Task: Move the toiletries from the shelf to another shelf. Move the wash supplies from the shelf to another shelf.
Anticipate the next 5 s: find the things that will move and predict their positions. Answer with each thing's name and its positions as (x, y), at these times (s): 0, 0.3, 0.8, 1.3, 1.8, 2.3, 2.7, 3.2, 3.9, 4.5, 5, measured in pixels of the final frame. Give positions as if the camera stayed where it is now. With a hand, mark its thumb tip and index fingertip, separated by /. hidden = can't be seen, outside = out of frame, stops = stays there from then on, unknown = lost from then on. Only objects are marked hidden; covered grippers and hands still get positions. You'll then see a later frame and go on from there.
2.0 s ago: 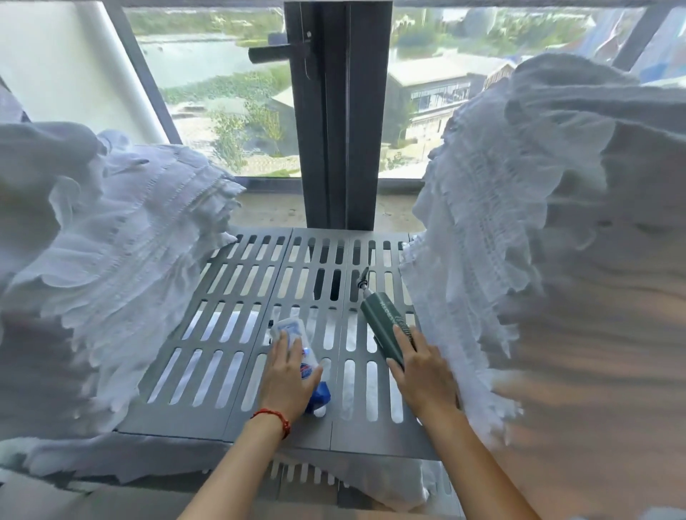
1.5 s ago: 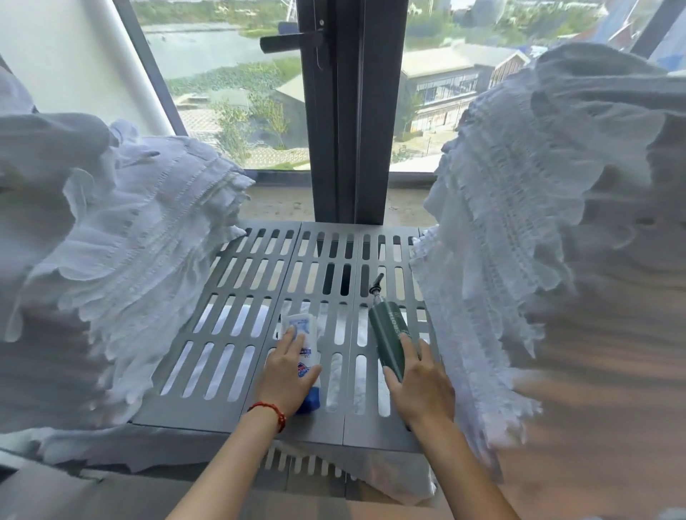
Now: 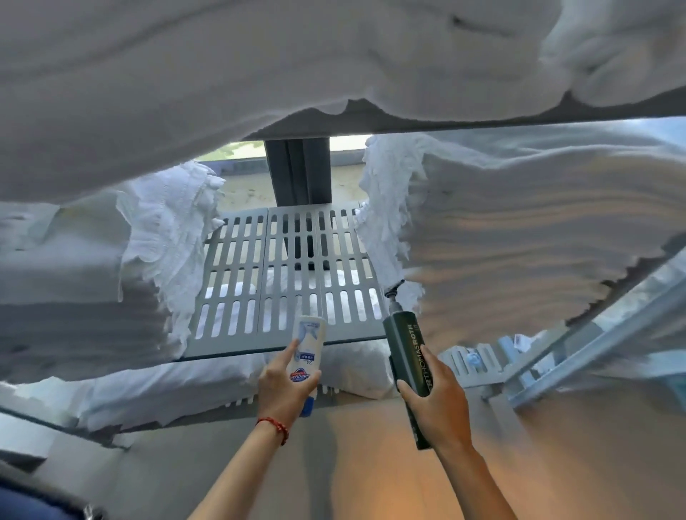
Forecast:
white bottle with blue cap: (305, 362) (388, 400) outside outside hidden hidden hidden hidden hidden hidden hidden
dark green pump bottle: (409, 365) (535, 430) outside hidden hidden hidden hidden hidden hidden hidden hidden
left hand: (319, 373)/(297, 337) (402, 415)/(382, 367) outside outside unknown
right hand: (398, 378)/(421, 340) (516, 442)/(551, 402) outside unknown

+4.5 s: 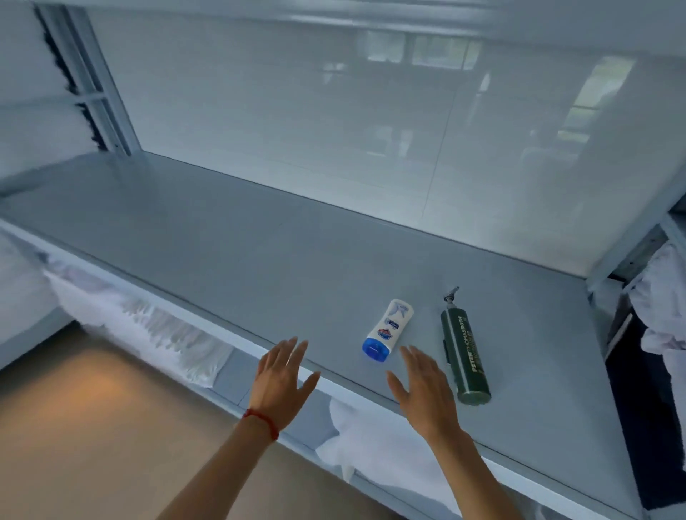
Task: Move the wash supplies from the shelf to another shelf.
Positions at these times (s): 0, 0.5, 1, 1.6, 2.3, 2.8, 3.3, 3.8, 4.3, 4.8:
left hand: (322, 365)/(304, 349) (37, 426)/(37, 405) outside outside outside outside outside outside outside outside
right hand: (389, 358)/(400, 359) (137, 390)/(168, 366) outside outside outside outside outside outside outside outside

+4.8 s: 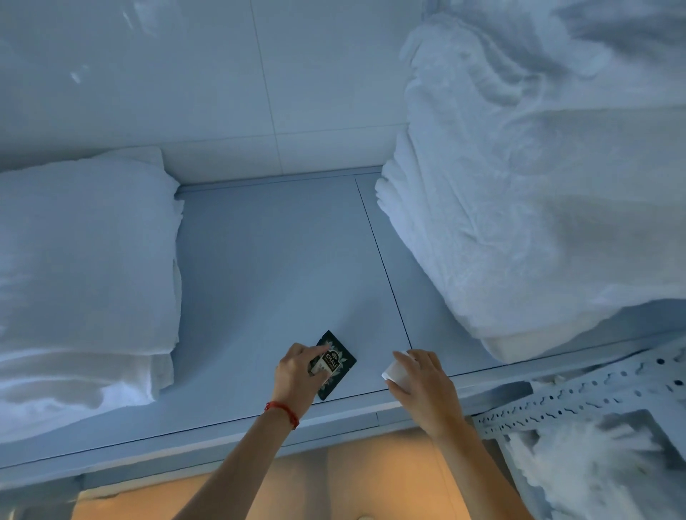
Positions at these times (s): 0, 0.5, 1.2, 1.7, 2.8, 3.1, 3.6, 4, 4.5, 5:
dark green sachet: (331, 363) (348, 410) outside hidden hidden hidden hidden hidden hidden hidden
white cube charger: (397, 371) (437, 470) outside hidden hidden hidden hidden hidden hidden hidden
left hand: (324, 369)/(329, 345) (341, 410)/(358, 391) outside unknown
right hand: (387, 389)/(393, 359) (420, 470)/(442, 443) outside unknown

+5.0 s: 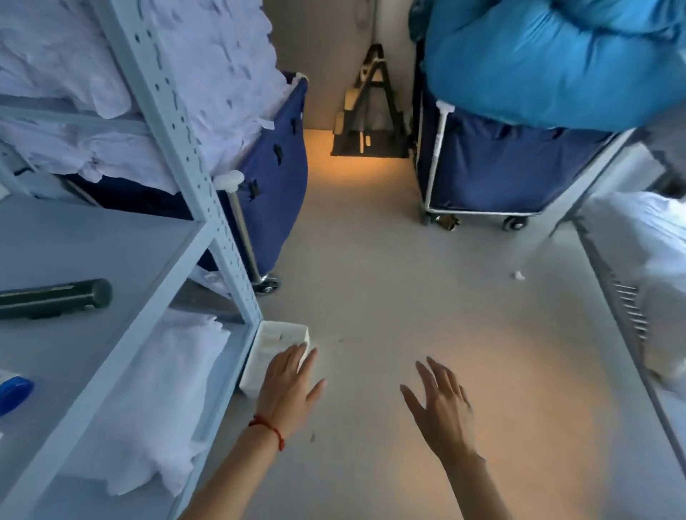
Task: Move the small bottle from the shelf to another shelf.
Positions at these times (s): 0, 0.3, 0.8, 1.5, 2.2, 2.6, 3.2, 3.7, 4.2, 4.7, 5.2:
left hand: (322, 361)/(312, 362) (452, 331)/(428, 332) (589, 300)/(554, 306) outside outside outside outside outside outside outside outside
right hand: (407, 372)/(415, 377) (533, 369)/(532, 382) (649, 371)/(650, 393) outside outside outside outside outside outside outside outside

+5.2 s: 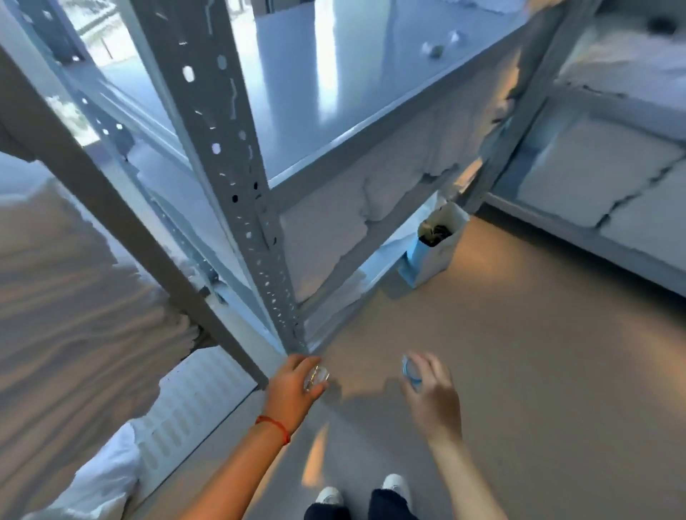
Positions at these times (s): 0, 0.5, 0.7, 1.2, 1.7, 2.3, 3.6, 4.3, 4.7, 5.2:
small clear bottle: (316, 376) (529, 435) (673, 516) outside outside hidden hidden hidden hidden hidden
small round blue bottle: (412, 370) outside outside outside outside hidden hidden hidden hidden hidden
left hand: (324, 384)/(319, 360) (531, 453)/(530, 425) outside/(665, 500) outside outside unknown
right hand: (400, 378)/(406, 358) (628, 508)/(657, 496) outside outside outside unknown

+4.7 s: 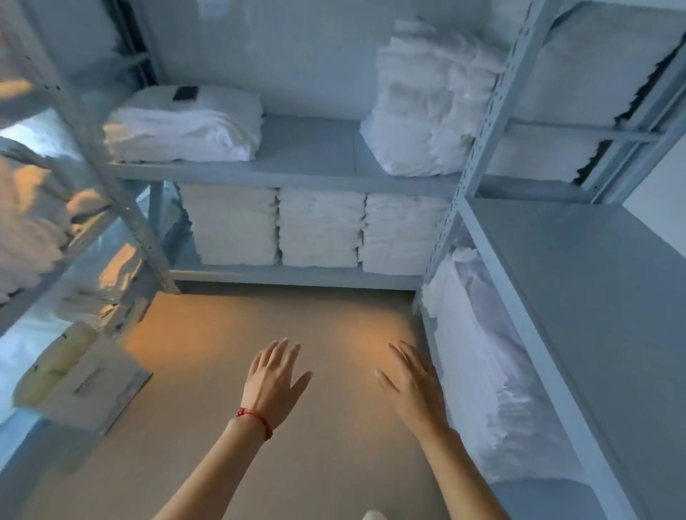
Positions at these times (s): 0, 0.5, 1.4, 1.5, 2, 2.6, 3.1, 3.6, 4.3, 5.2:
small whitish container: hidden outside outside outside outside outside outside outside (53, 180) (386, 335)
small round blue bottle: hidden outside outside outside outside outside outside outside (116, 205) (428, 441)
left hand: (311, 369)/(295, 351) (219, 332)/(191, 329) outside outside outside outside outside outside (53, 184)/(60, 171) (379, 347)/(398, 330)
right hand: (377, 367)/(387, 351) (268, 294)/(269, 282) outside outside outside outside outside outside (90, 200)/(101, 188) (412, 413)/(437, 414)

